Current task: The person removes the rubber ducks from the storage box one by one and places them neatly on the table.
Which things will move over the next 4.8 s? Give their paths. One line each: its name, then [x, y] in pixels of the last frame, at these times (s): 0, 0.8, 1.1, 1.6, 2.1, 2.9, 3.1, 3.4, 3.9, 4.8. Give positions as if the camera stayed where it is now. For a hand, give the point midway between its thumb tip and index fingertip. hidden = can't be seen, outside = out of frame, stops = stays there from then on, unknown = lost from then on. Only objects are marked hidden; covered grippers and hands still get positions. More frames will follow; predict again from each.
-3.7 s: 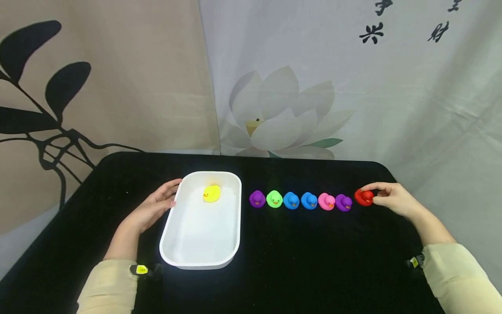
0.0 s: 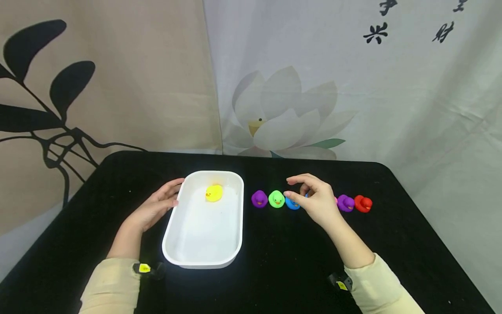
right hand: [282, 187] [237, 189] [225, 189] [208, 188] [205, 187] [203, 190] [203, 191] [201, 190] [200, 185] [210, 190]

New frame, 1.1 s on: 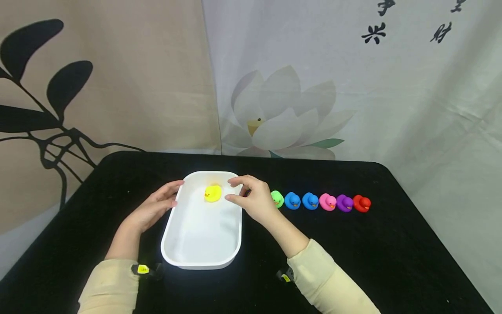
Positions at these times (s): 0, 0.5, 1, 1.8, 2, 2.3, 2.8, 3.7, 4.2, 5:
yellow rubber duck: [213, 193] [213, 193] [212, 193] [210, 193] [210, 193] [209, 192] [208, 188] [215, 192] [229, 198] [264, 200]
right hand: [223, 190] [207, 188] [203, 188] [202, 191] [202, 191] [200, 190] [199, 185] [209, 190] [225, 197] [261, 200]

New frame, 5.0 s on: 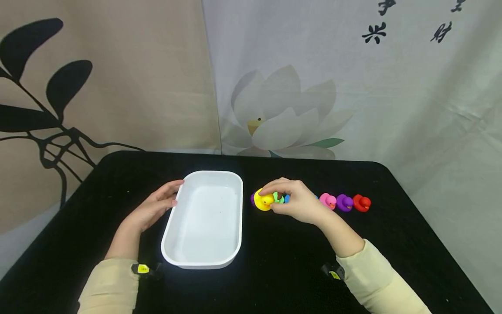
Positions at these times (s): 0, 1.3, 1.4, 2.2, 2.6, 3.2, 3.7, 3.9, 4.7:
yellow rubber duck: [264, 200] [322, 199] [329, 198] [362, 196] [375, 195] [382, 196] [379, 201] stops
right hand: [261, 200] [320, 200] [326, 199] [359, 196] [373, 195] [378, 195] [375, 199] stops

